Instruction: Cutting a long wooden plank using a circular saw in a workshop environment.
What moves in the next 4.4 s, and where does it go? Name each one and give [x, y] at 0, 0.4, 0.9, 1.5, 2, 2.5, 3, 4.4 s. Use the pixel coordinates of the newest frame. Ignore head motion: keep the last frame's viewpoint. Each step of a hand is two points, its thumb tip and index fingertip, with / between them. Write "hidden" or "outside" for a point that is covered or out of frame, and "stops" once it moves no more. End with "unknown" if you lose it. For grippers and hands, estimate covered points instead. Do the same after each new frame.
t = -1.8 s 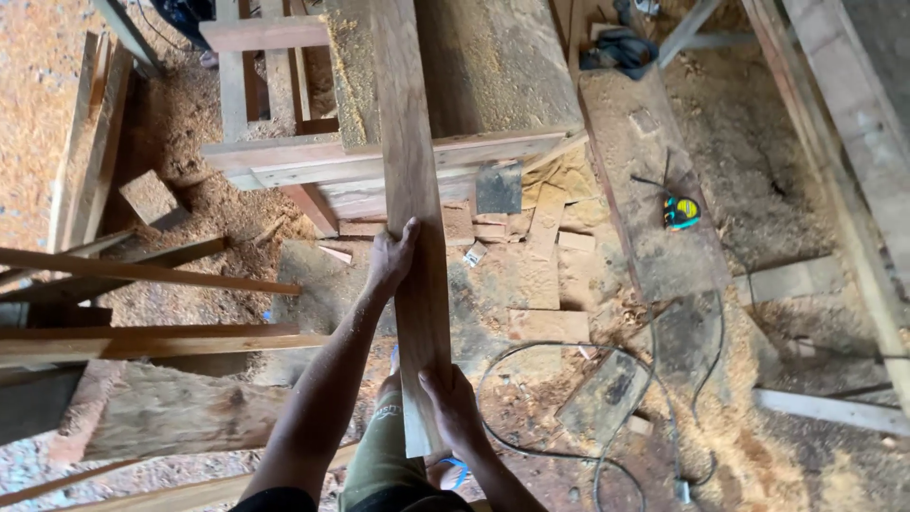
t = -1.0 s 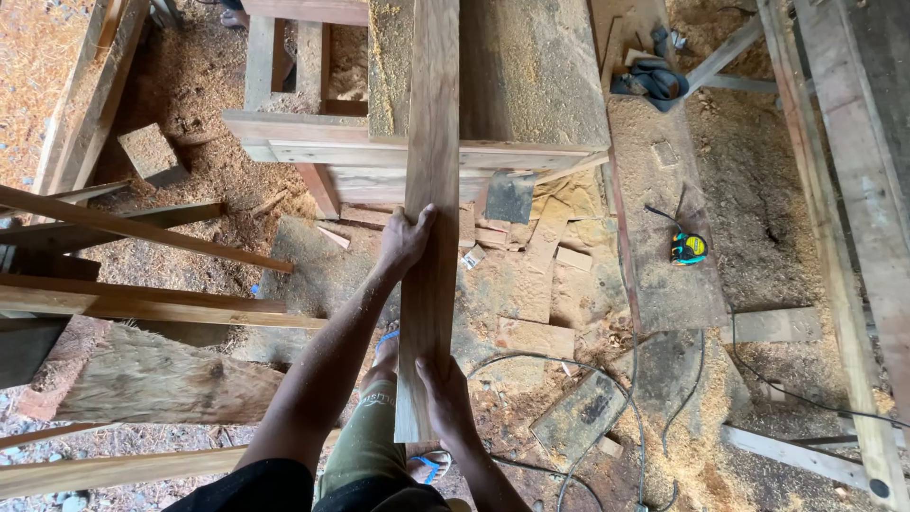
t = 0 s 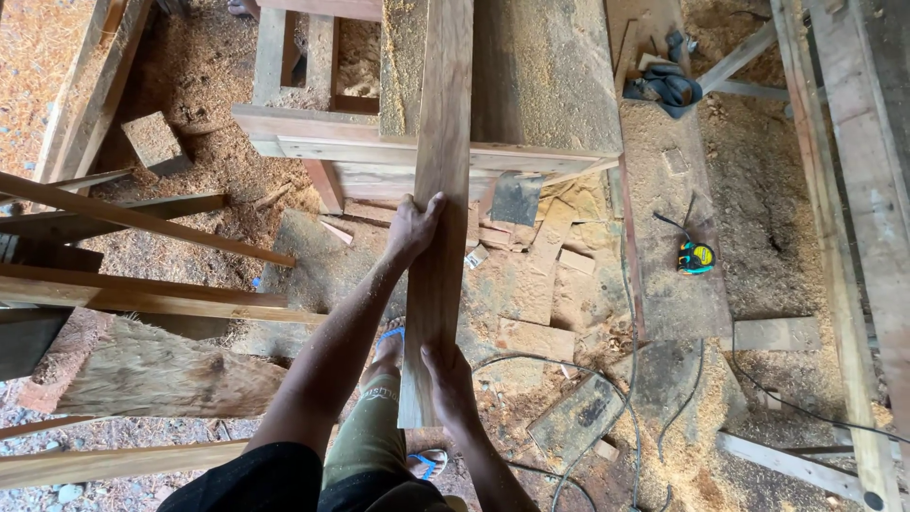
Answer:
long wooden plank: [444, 145] [444, 143] [446, 140] [445, 137] [443, 133] [442, 129] [444, 126] [446, 134]
left hand: [442, 193]/[420, 208] [442, 191]/[420, 205] [445, 187]/[418, 200] [445, 180]/[422, 195] [444, 175]/[421, 190] [445, 174]/[420, 187] [446, 169]/[425, 190] [452, 193]/[425, 213]
right hand: [425, 347]/[425, 355] [425, 342]/[425, 346] [426, 337]/[437, 334] [428, 329]/[429, 335] [425, 325]/[428, 325] [426, 321]/[431, 320] [428, 317]/[437, 314] [429, 308]/[441, 304]

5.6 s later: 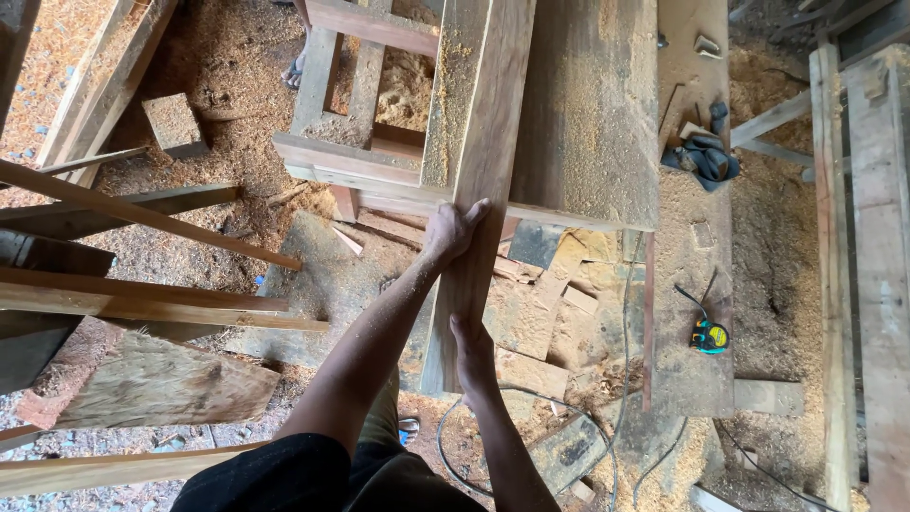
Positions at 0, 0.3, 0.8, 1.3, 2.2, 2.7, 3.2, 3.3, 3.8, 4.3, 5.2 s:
long wooden plank: [489, 145] [491, 141] [489, 140] [491, 133] [490, 131] [491, 124] [491, 120] [492, 122] [490, 118] [490, 114] [495, 111]
left hand: [489, 203]/[451, 215] [488, 203]/[449, 218] [486, 219]/[450, 237] [489, 211]/[453, 230] [485, 228]/[450, 245] [487, 216]/[454, 236] [488, 210]/[455, 233] [489, 210]/[457, 235] [487, 208]/[452, 228] [487, 213]/[453, 236] [488, 217]/[456, 235]
right hand: [455, 315]/[458, 312] [454, 311]/[462, 311] [456, 306]/[455, 303] [457, 299]/[461, 299] [460, 291]/[455, 291] [463, 283]/[458, 282] [463, 275]/[460, 274] [463, 273]/[458, 275] [458, 287]/[455, 286] [460, 277]/[453, 278] [464, 263]/[458, 261]

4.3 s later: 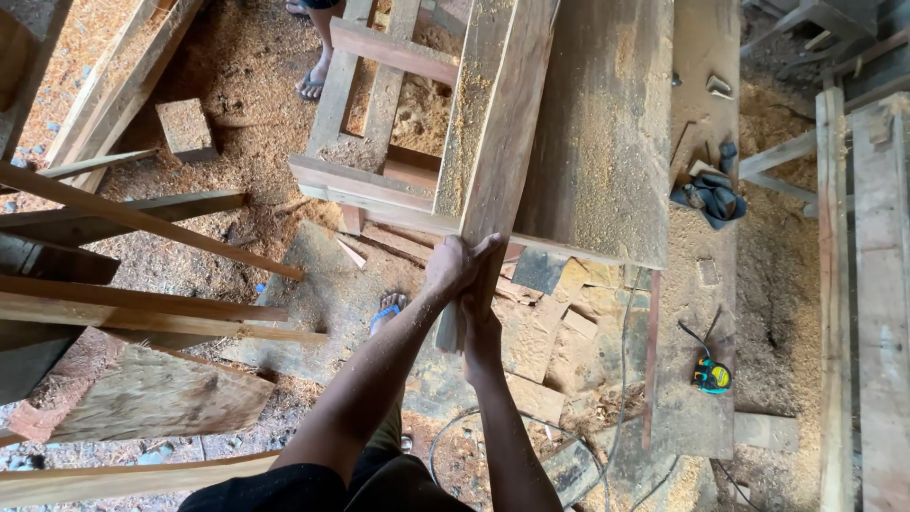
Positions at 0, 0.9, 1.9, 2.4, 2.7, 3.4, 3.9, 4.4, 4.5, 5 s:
long wooden plank: [508, 138] [513, 135] [513, 126] [516, 118] [516, 117] [513, 115] [512, 111] [512, 110] stops
left hand: [500, 236]/[463, 256] [500, 240]/[466, 254] [528, 218]/[467, 175] [527, 195]/[478, 134] [526, 192]/[478, 132] [523, 187]/[476, 126] [529, 178]/[476, 121] stops
right hand: [469, 299]/[460, 298] [474, 285]/[467, 281] [481, 269]/[471, 275] [478, 266]/[467, 266] [479, 264]/[470, 262] [475, 258]/[465, 260] [475, 255]/[467, 255] [475, 251]/[471, 253] [476, 251]/[469, 254] [475, 258]/[465, 265]

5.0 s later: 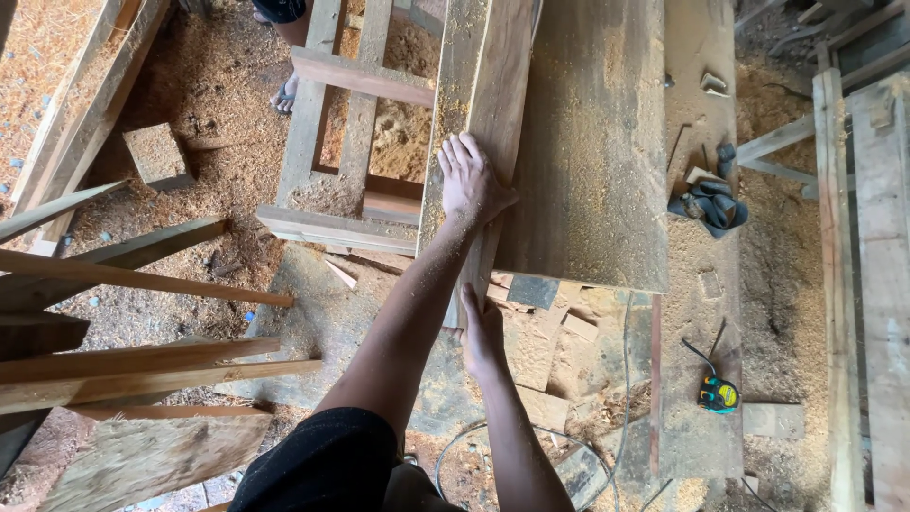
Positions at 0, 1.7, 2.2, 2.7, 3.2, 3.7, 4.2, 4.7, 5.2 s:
long wooden plank: [496, 119] [496, 351] [515, 370] [508, 302] [510, 314] [514, 318] [513, 315] stops
left hand: [512, 193]/[459, 132] [477, 388]/[506, 391] [518, 440]/[488, 433] [485, 372]/[498, 349] [500, 362]/[479, 359] [500, 346]/[477, 347] [502, 342]/[477, 341] [501, 336]/[477, 339] [502, 333]/[477, 335]
right hand: [465, 287]/[456, 289] outside unknown

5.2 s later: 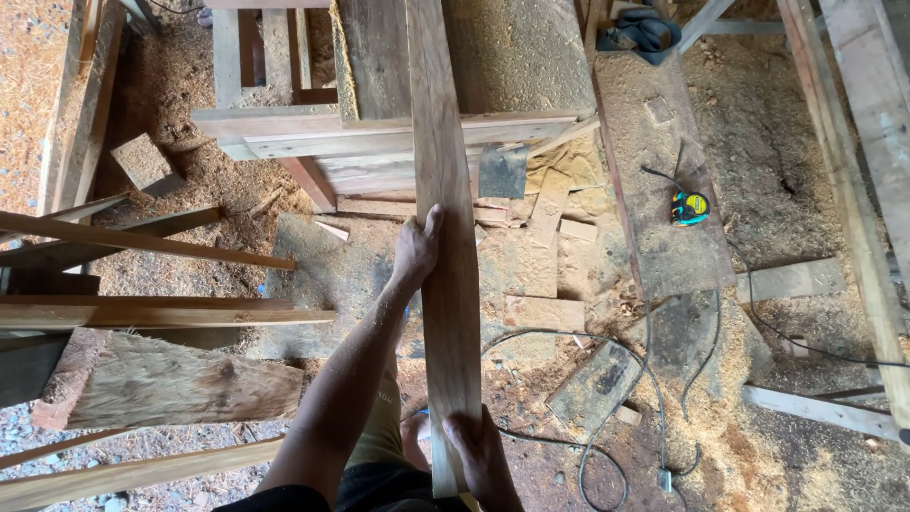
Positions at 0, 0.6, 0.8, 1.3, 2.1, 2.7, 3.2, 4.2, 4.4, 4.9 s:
long wooden plank: [442, 181] [444, 179] [443, 177] [447, 177] [447, 171] [446, 169] [443, 166] [443, 157] stops
left hand: [441, 207]/[431, 228] [442, 205]/[430, 225] [443, 208]/[429, 219] [444, 203]/[429, 225] [444, 197]/[430, 219] [443, 193]/[430, 214] [442, 194]/[429, 216] [443, 189]/[431, 206] [446, 186]/[431, 210] [446, 180]/[434, 208]
right hand: [452, 421]/[454, 417] [454, 416]/[456, 416] [458, 418]/[459, 417] [461, 416]/[461, 415] [462, 411]/[458, 411] [458, 404]/[456, 405] [467, 405]/[465, 404] [458, 392]/[459, 394] [460, 387]/[460, 391] [460, 381]/[459, 386]

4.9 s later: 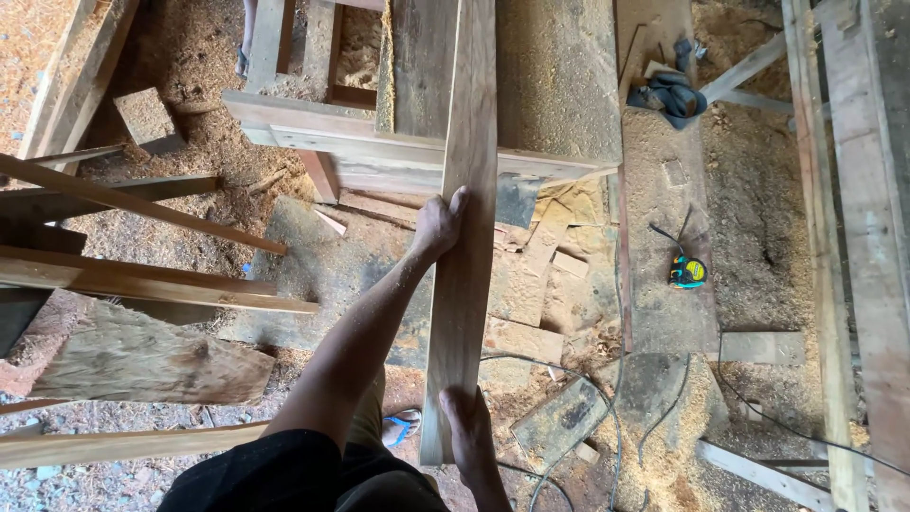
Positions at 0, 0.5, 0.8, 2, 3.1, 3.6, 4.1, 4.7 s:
long wooden plank: [471, 159] [468, 152] [472, 149] [470, 154] [471, 151] [478, 134] stops
left hand: [465, 189]/[446, 213] [462, 185]/[442, 205] [464, 181]/[444, 204] [468, 205]/[445, 228] [471, 191]/[450, 212] [480, 187]/[462, 207] [482, 176]/[460, 200] [482, 207]/[458, 226]
right hand: [448, 394]/[444, 397] [451, 390]/[448, 393] [450, 393]/[442, 382] [449, 359]/[448, 361] [450, 345]/[458, 340] [465, 336]/[477, 331] [465, 328]/[482, 322] [465, 318]/[476, 311]

